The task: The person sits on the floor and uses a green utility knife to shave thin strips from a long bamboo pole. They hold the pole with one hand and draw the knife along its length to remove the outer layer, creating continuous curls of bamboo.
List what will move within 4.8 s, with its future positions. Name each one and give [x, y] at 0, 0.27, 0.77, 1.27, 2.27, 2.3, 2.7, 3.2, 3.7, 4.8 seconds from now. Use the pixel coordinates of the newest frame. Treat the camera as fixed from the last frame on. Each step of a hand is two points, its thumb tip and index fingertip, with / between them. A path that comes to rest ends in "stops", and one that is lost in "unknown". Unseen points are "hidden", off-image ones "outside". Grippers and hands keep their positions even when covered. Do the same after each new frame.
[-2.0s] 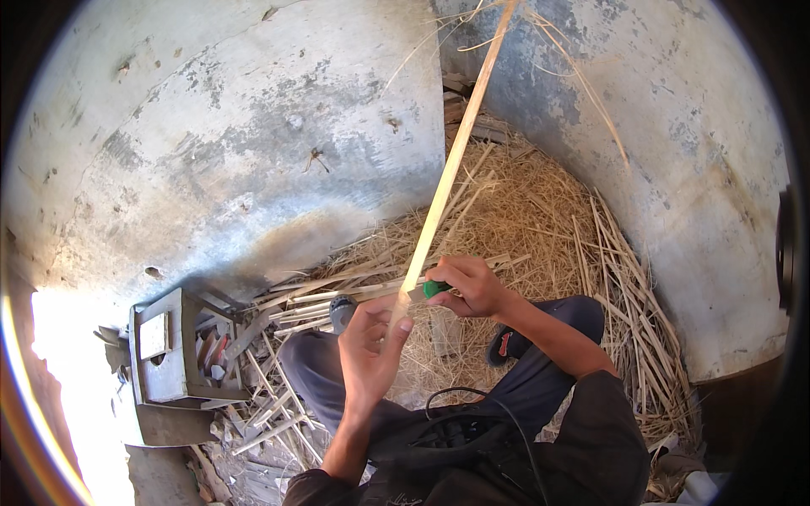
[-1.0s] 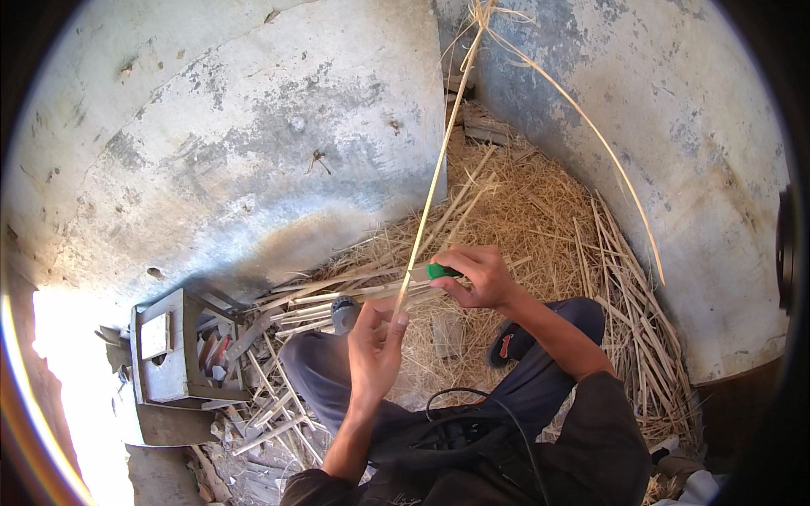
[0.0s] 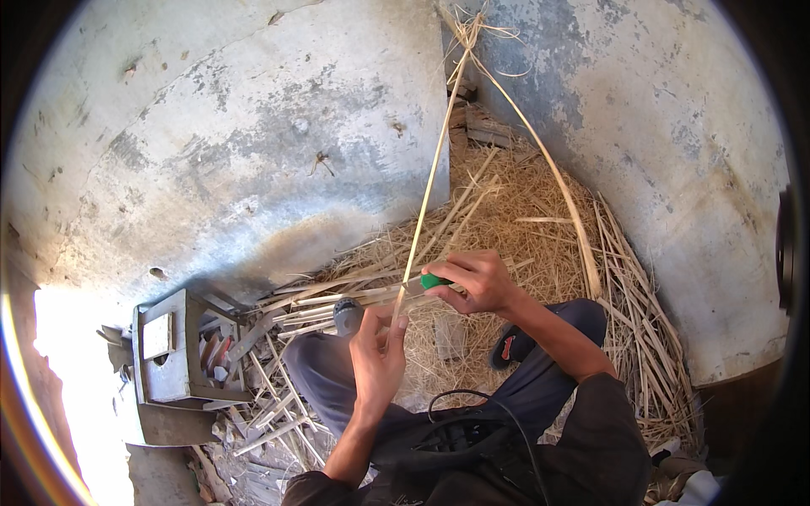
long bamboo strip: [432, 180] [431, 182] [433, 186] [434, 198] [463, 248] [464, 248] [471, 245] [481, 254] [439, 189] [457, 177]
green utility knife: [434, 281] [433, 279] [447, 250] [455, 237] [517, 172] [516, 173] [527, 163] [547, 156] [461, 256] [437, 302]
left hand: [403, 317]/[396, 311] [401, 320]/[395, 313] [401, 329]/[393, 323] [400, 339]/[392, 334] [400, 376]/[398, 371] [401, 376]/[398, 372] [405, 382]/[401, 367] [408, 385]/[403, 367] [395, 343]/[379, 329] [411, 333]/[400, 320]
right hand: [428, 293]/[428, 273] [428, 291]/[428, 271] [437, 264]/[440, 246] [447, 246]/[452, 228] [506, 175]/[507, 171] [505, 177]/[507, 172] [523, 167]/[519, 162] [544, 156]/[535, 154] [450, 263]/[450, 250] [426, 316]/[435, 292]

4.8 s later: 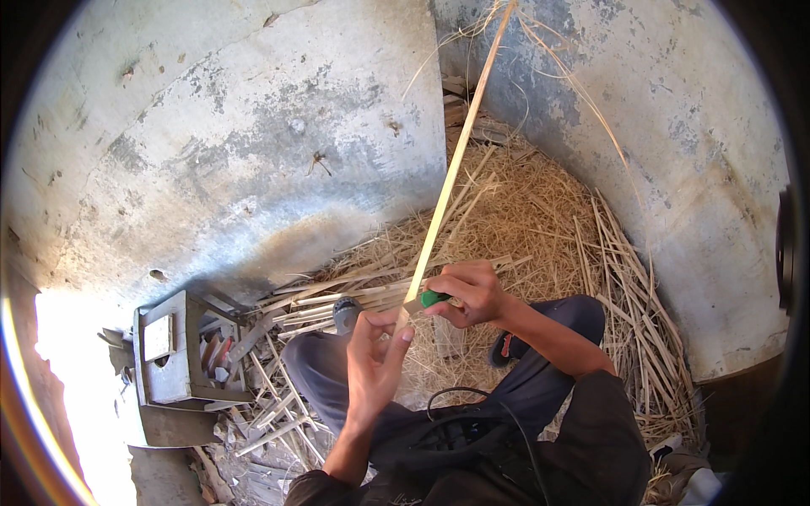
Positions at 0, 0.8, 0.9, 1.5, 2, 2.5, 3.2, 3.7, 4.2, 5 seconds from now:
long bamboo strip: [452, 175] [456, 189] [466, 212] [444, 177] [457, 171] [452, 175] [445, 180] [447, 179] [445, 181] [458, 237]
green utility knife: [433, 299] [475, 226] [498, 202] [446, 279] [436, 293] [437, 290] [435, 287] [438, 284] [440, 279] [501, 194]
left hand: [408, 330]/[397, 318] [408, 347]/[397, 336] [412, 357]/[400, 345] [403, 333]/[385, 315] [408, 328]/[389, 315] [406, 332]/[390, 317] [402, 336]/[388, 320] [402, 335]/[387, 322] [401, 340]/[387, 328] [402, 379]/[390, 366]
right hand: [422, 313]/[431, 289] [463, 240]/[467, 227] [488, 209]/[487, 205] [433, 293]/[440, 271] [425, 311]/[434, 285] [424, 307]/[435, 282] [423, 303]/[436, 281] [424, 299]/[438, 277] [428, 290]/[441, 271] [488, 195]/[490, 191]

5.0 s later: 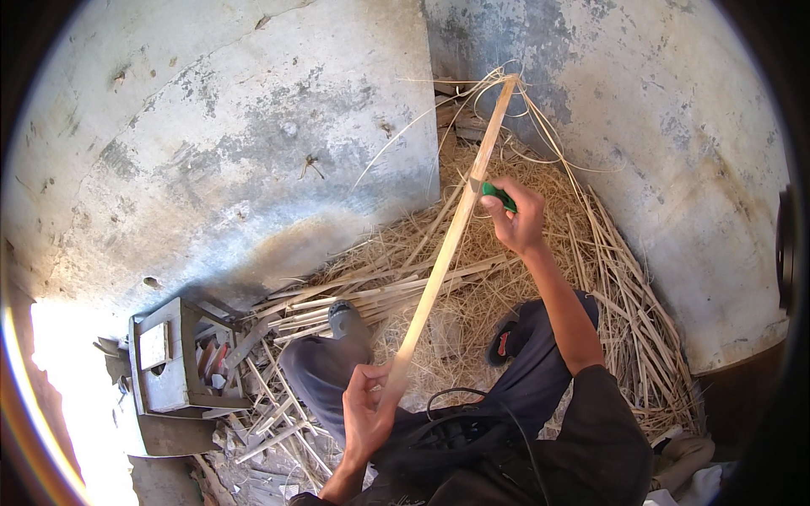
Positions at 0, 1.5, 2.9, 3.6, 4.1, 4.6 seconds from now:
long bamboo strip: [453, 238] [424, 212] [418, 163] [414, 175] [414, 181] [416, 190]
green utility knife: [495, 194] [474, 221] [420, 281] [421, 273] [423, 266] [431, 251]
left hand: [401, 381]/[389, 369] [390, 329]/[375, 318] [388, 306]/[396, 300] [386, 308]/[388, 298] [386, 313]/[388, 303] [386, 322]/[388, 313]
right hand: [482, 195]/[484, 191] [461, 203]/[455, 206] [414, 294]/[415, 271] [414, 286]/[419, 266] [417, 279]/[420, 258] [423, 266]/[427, 247]

